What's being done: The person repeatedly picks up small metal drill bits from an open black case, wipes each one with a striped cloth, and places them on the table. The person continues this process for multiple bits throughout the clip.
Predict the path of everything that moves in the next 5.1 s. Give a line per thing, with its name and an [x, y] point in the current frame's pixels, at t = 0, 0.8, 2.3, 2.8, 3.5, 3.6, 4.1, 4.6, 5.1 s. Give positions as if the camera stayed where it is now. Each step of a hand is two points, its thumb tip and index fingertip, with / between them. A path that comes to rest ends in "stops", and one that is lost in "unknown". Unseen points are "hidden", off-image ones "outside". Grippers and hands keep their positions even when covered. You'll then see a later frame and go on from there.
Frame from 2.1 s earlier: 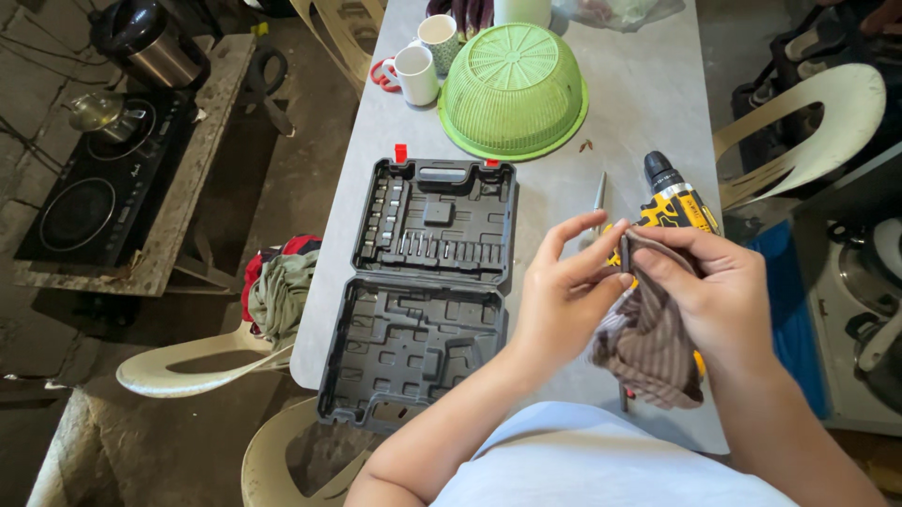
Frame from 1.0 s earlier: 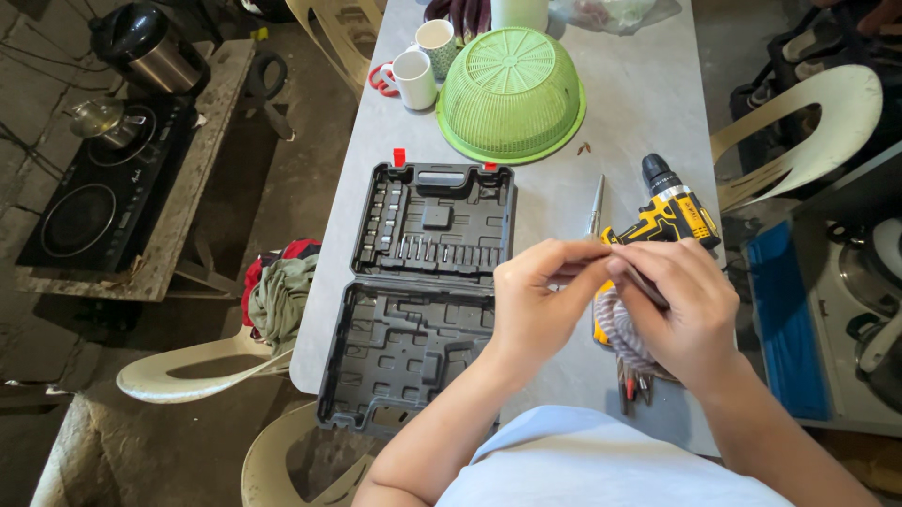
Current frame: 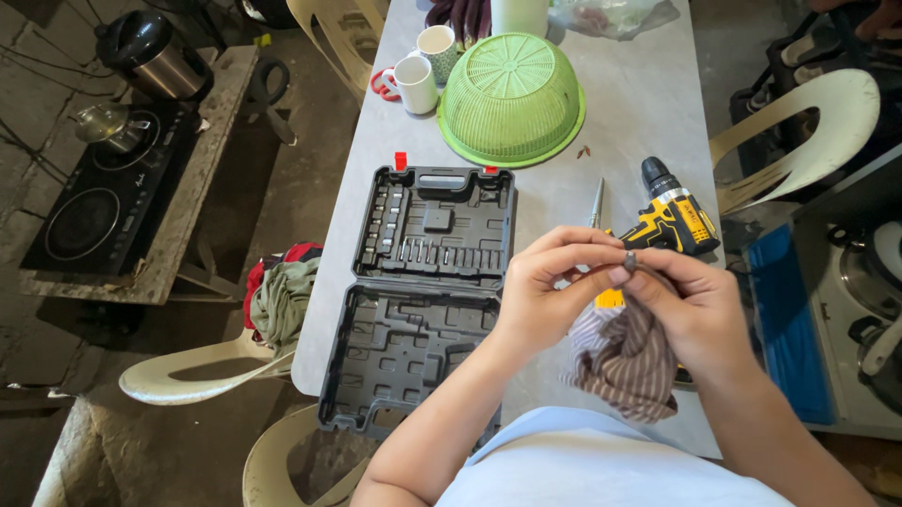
striped cloth: [627, 349] [649, 289] [657, 315] [640, 349] [668, 361] [663, 354] [660, 357] [655, 348] [654, 356]
small metal bit: [630, 262] [620, 262] [624, 278] [623, 271] [648, 280] [643, 276] [639, 264] [630, 254] [608, 248]
left hand: [620, 275]/[624, 255] [604, 271]/[617, 243] [627, 302]/[622, 273] [612, 286]/[623, 263] [635, 286]/[645, 262] [631, 281]/[640, 253] [629, 273]/[640, 247] [628, 272]/[627, 254] [583, 229]/[597, 220]
right hand: [633, 276]/[623, 256] [669, 232]/[663, 227] [659, 263]/[646, 252] [646, 290]/[639, 278] [670, 277]/[664, 265] [667, 284]/[660, 270] [668, 290]/[662, 271] [650, 288]/[662, 260] [644, 291]/[639, 270]

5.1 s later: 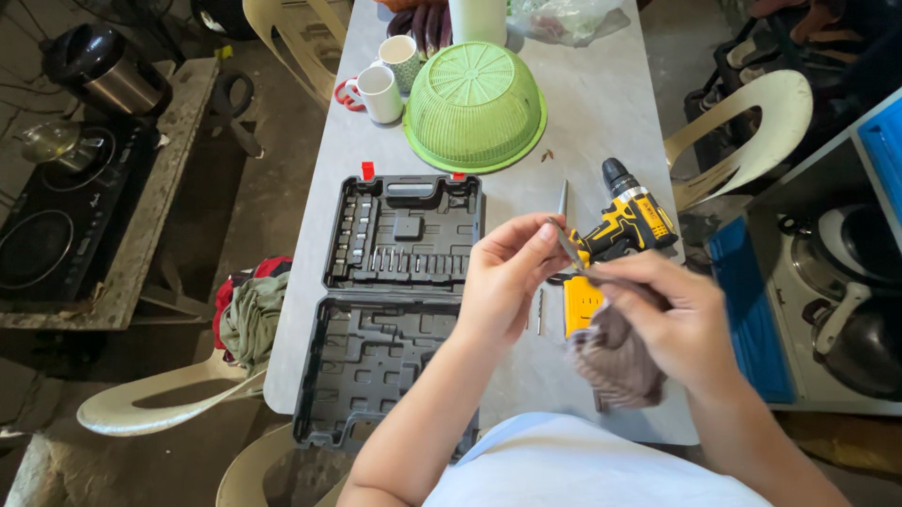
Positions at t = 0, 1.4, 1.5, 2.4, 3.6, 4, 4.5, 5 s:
striped cloth: [619, 352] [621, 315] [628, 340] [625, 349] [608, 334] [608, 344] [615, 365] [645, 368]
small metal bit: [571, 251] [585, 267] [581, 272] [567, 270] [575, 276] [567, 270] [528, 265] hidden
left hand: [546, 233]/[559, 224] [572, 256]/[579, 252] [568, 252]/[577, 251] [551, 252]/[555, 250] [564, 257]/[577, 251] [556, 253]/[567, 244] [523, 246]/[525, 245] [510, 288]/[510, 290]
right hand: [606, 290]/[601, 270] [615, 287]/[595, 277] [610, 306]/[592, 298] [604, 308]/[587, 293] [598, 279]/[587, 264] [594, 299]/[572, 274] [583, 309]/[569, 291] [638, 313]/[630, 294]

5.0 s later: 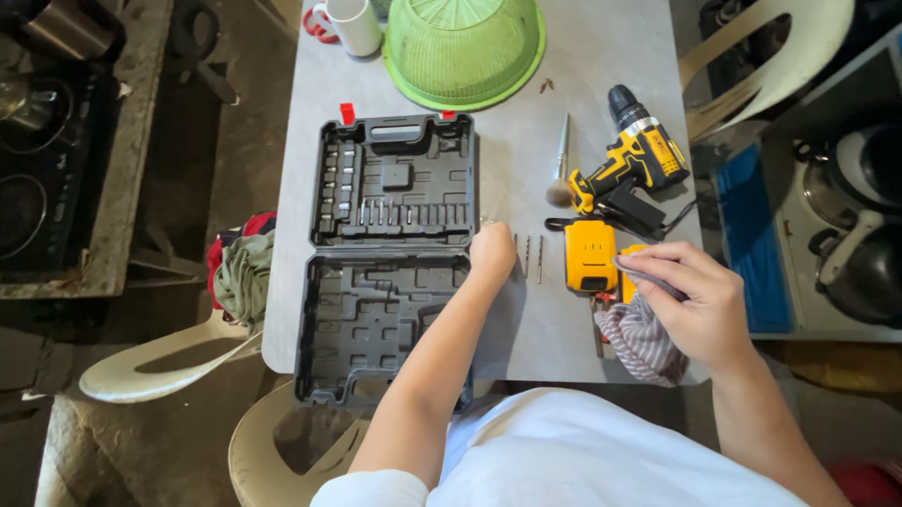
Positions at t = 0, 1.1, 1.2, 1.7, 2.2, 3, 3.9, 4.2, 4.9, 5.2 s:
striped cloth: [643, 338] [554, 319] [546, 319] [549, 320] [551, 325] [556, 331] [525, 312] [492, 247] [491, 241] [462, 260]
left hand: [504, 241]/[504, 243] [361, 221]/[355, 217] [379, 220]/[372, 209] [401, 243]/[399, 206] [397, 241]/[401, 205] [396, 243]/[399, 210] [395, 226]/[397, 211] [399, 212]/[399, 211] [396, 215]/[389, 208] [382, 203]/[380, 192]
right hand: [638, 278]/[629, 260] [546, 267]/[540, 252] [540, 267]/[533, 253] [546, 273]/[541, 258] [547, 274]/[542, 260] [554, 278]/[549, 262] [482, 260]/[477, 243] [402, 242]/[405, 224] [402, 233]/[411, 206] [403, 228]/[402, 198]

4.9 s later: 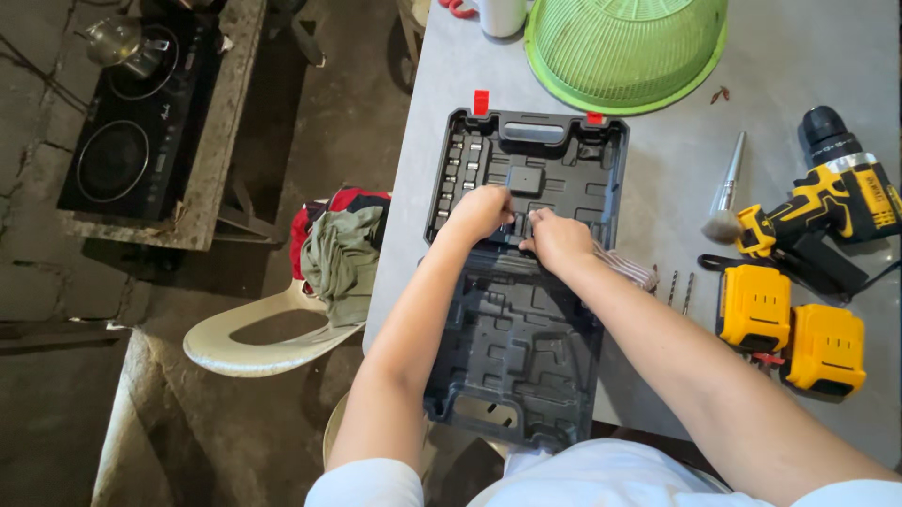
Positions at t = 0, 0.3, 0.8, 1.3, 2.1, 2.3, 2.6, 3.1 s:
striped cloth: [627, 270] [599, 294] [675, 375] [801, 450] outside outside outside outside
small metal bit: hidden hidden [649, 299] [753, 336] outside outside outside outside
left hand: [511, 219]/[505, 209] [511, 212]/[510, 198] [641, 282]/[652, 235] [717, 318]/[737, 312] [861, 447]/[891, 437] [894, 472]/outside outside outside
right hand: [521, 243]/[533, 212] [532, 246]/[535, 209] [661, 294]/[651, 279] [834, 365]/[829, 345] outside outside outside outside

